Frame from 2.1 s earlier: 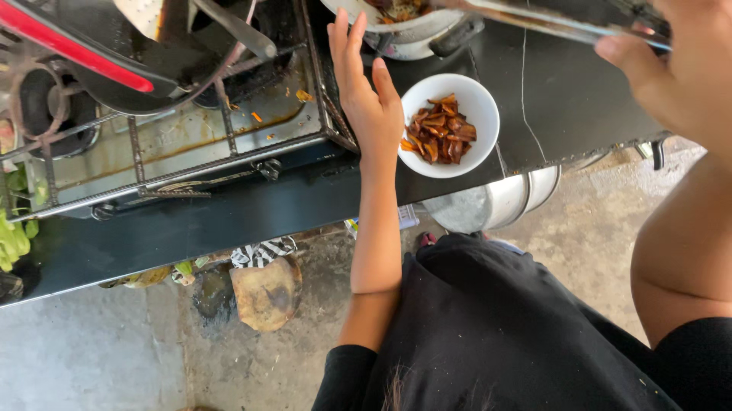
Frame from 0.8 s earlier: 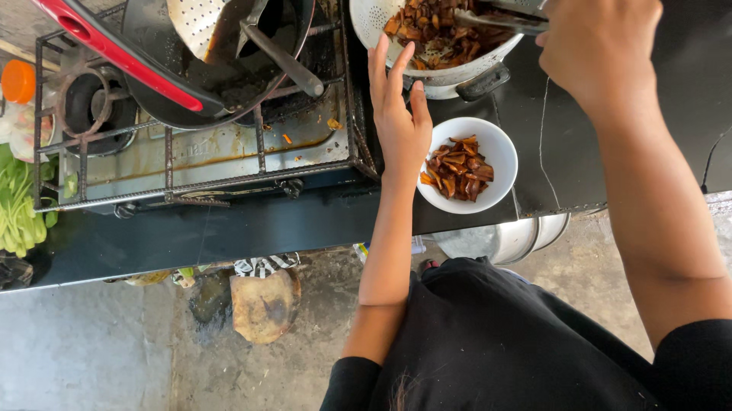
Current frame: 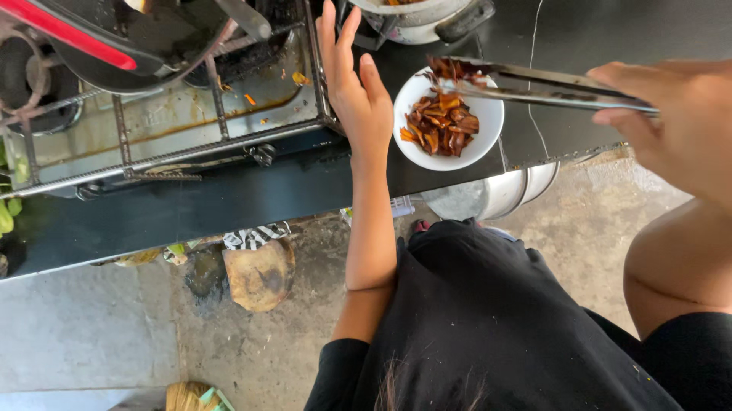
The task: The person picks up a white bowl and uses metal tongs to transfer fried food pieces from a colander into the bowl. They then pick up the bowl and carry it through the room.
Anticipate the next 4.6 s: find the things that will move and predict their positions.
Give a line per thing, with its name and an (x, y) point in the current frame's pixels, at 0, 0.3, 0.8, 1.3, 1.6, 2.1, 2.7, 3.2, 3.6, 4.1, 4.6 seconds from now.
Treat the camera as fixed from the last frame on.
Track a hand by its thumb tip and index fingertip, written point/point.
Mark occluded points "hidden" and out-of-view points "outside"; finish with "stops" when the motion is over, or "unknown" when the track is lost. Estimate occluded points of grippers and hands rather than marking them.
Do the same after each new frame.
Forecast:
metal tongs: (547, 88) (536, 88) (524, 9) outside outside outside outside outside outside outside (555, 66)
fried food pieces: (452, 72) (424, 137) stops
left hand: (362, 52)/(359, 20) (371, 50)/(363, 19) (375, 49)/(348, 14) (381, 58)/(364, 13) (379, 53)/(368, 9) (383, 45)/(374, 3) (387, 43)/outside (389, 44)/(381, 1) (388, 44)/(381, 2) (376, 45)/(366, 4) (364, 30)/outside
right hand: (598, 108)/(595, 72) (578, 110)/(578, 66) (554, 43)/(592, 29) outside outside unknown

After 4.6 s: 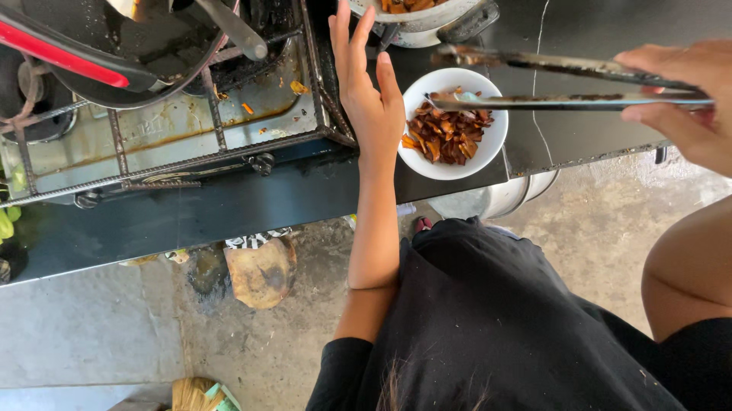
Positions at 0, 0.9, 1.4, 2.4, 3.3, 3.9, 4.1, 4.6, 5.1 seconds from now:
metal tongs: (572, 86) outside (486, 12) (563, 126) (493, 49) (460, 12) (464, 9) (502, 5) (538, 128)
left hand: (381, 55)/(372, 20) (385, 63)/(379, 31) (392, 68)/(386, 38) (394, 79)/(383, 51) (389, 73)/(386, 32) (394, 70)/(393, 38) (395, 72)/(392, 35) (378, 84)/(375, 50) (375, 85)/(370, 53)
right hand: (633, 113)/(630, 63) (509, 1)/outside (525, 10)/outside (612, 159)/(618, 109) unknown

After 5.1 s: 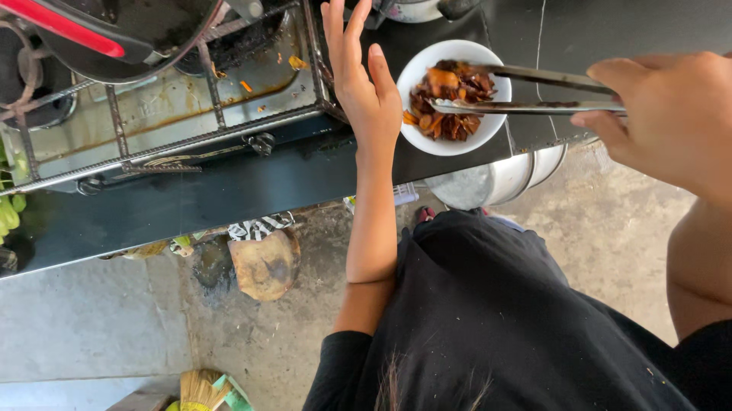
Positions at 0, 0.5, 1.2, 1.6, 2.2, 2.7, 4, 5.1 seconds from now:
metal tongs: (543, 94) (579, 64) outside (506, 15) (496, 94) (500, 85) (537, 112) outside
left hand: (372, 49)/(368, 12) (377, 59)/(369, 26) (394, 60)/(387, 26) (385, 79)/(383, 43) (398, 131)/(397, 100) (397, 126)/(396, 95) (384, 118)/(378, 89) (375, 89)/(360, 52)
right hand: (578, 117)/(604, 73) (611, 80)/(636, 31) (578, 20)/(611, 8) (541, 36)/(592, 22) (516, 117)/(573, 111) (535, 96)/(574, 87) (571, 140)/(606, 130) (454, 6)/outside

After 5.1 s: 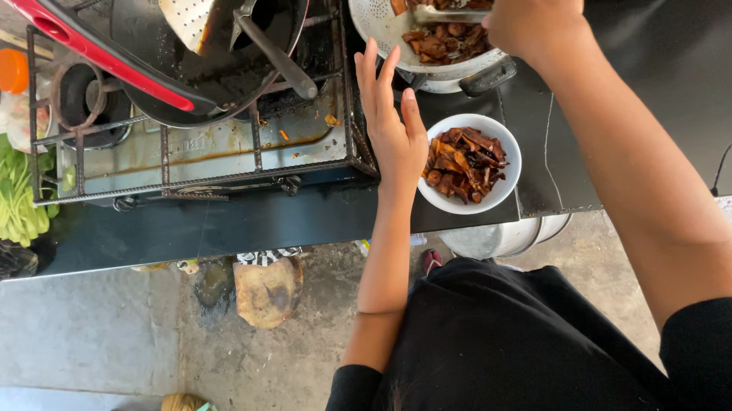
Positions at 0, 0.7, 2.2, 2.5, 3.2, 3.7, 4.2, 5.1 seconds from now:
metal tongs: (460, 14) (486, 18) hidden (491, 23) (493, 12) (527, 25) (543, 67) (486, 42)
left hand: (407, 88)/(396, 52) (406, 88)/(400, 58) (396, 76)/(390, 41) (395, 76)/(392, 41) (386, 80)/(381, 49) (375, 79)/(368, 50) (382, 84)/(372, 57) (385, 74)/(378, 46)
right hand: (484, 23)/(501, 18) (522, 32)/(542, 23) unknown

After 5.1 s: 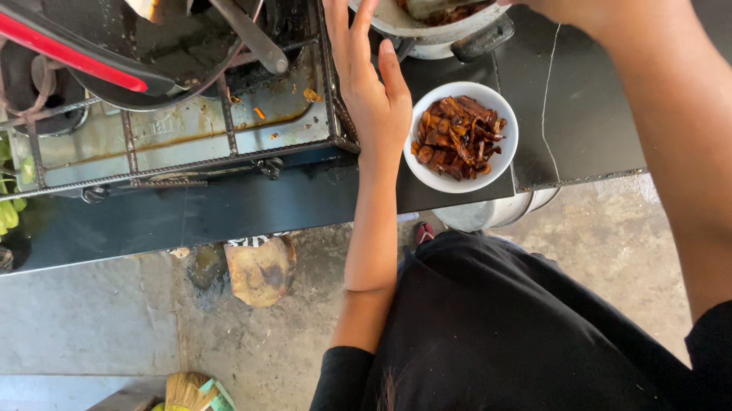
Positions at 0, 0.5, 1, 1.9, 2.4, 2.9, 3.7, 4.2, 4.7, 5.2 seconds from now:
metal tongs: (493, 6) outside (507, 15) (602, 61) (518, 10) outside (585, 101) (619, 68) (556, 34) (494, 1)
left hand: (384, 44)/(375, 10) (384, 36)/(375, 0) (382, 37)/(375, 2) (382, 34)/outside (388, 42)/outside (383, 44)/(377, 7) (392, 36)/(380, 2) (396, 48)/(384, 19) (399, 52)/(395, 17) (391, 68)/(386, 35)

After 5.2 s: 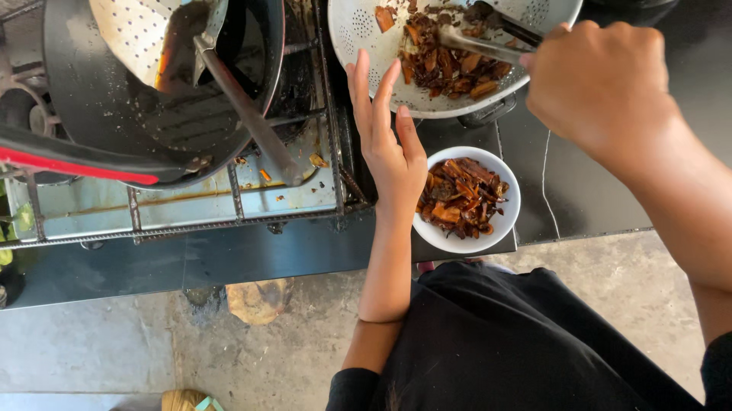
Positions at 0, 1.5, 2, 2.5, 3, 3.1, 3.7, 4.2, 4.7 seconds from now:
metal tongs: (509, 41) (564, 96) (525, 82) (484, 115) (491, 100) (493, 96) (527, 70) (589, 142) (565, 160)
left hand: (401, 104)/(399, 72) (410, 124)/(413, 96) (408, 127)/(412, 100) (410, 124)/(413, 95) (416, 118)/(416, 90) (415, 118)/(417, 91) (410, 121)/(395, 87) (443, 150)/(440, 98) (456, 143)/(457, 109)
right hand: (530, 64)/(576, 65) (574, 115)/(619, 98) (552, 98)/(610, 101) (502, 143)/(558, 139) (522, 117)/(557, 105) (530, 109)/(559, 100) (597, 78)/(612, 89) (640, 168)/(671, 163) (592, 192)/(650, 177)

